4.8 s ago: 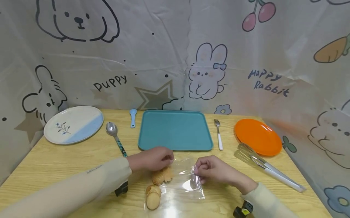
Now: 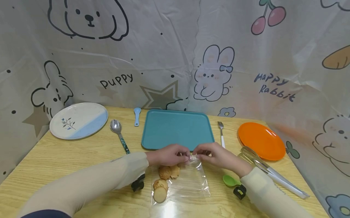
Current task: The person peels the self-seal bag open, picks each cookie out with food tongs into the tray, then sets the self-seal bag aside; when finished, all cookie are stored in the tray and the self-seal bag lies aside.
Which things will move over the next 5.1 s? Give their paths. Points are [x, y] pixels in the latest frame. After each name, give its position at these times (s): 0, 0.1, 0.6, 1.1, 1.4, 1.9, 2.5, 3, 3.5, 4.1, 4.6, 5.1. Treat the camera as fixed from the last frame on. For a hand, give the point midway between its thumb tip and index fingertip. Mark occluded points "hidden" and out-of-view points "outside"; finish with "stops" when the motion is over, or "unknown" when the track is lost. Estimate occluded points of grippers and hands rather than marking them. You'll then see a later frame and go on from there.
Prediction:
right hand: [194, 155] [194, 155] [193, 156] [193, 156] [193, 156] [194, 156] [195, 157] [195, 158] [195, 158] [199, 157] [203, 150] [201, 156]

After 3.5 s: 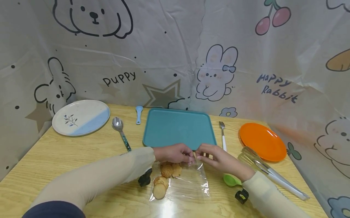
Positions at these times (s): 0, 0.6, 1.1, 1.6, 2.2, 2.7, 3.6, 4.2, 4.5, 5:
left hand: [192, 160] [190, 159] [190, 157] [189, 154] [183, 155] [177, 156] stops
right hand: [197, 157] [201, 156] [204, 149] [203, 155] [202, 156] [207, 159] [204, 163] [206, 165] [200, 169] [204, 171]

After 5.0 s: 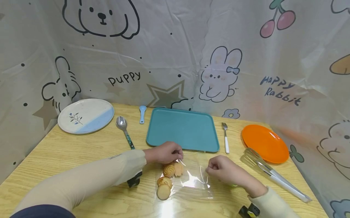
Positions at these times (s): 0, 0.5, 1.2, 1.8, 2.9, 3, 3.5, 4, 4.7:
right hand: [207, 171] [210, 175] [214, 179] [209, 183] [217, 185] [217, 186] [218, 195] [217, 170] [203, 168]

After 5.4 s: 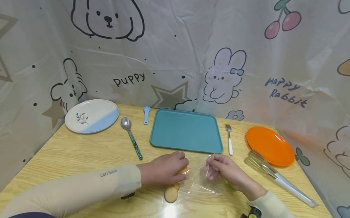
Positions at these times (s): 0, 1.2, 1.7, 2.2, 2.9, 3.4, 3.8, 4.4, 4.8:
clear self-seal cookie bag: [192, 178] [191, 173] stops
metal food tongs: [278, 176] [278, 176] [278, 176] [278, 176] [279, 177] [275, 161] [257, 176] [228, 171] [221, 169]
left hand: [184, 171] [180, 161] [179, 159] stops
right hand: [205, 161] [206, 162] [240, 153] [272, 172] [273, 177] [273, 165] [259, 178] [231, 175] [224, 173]

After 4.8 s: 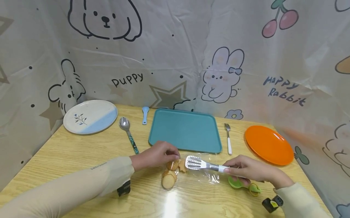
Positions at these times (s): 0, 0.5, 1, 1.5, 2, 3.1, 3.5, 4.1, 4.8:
metal food tongs: [220, 168] [223, 169] [217, 169] [224, 172] [262, 152] [183, 118] [185, 120] [240, 149] [245, 177]
leaf-shaped cookie: [184, 166] [184, 166] [183, 167] [191, 169] [230, 139] [167, 116] stops
right hand: [223, 172] [228, 172] [222, 173] [229, 176] [261, 158] [189, 120] [190, 123] [243, 154] [249, 180]

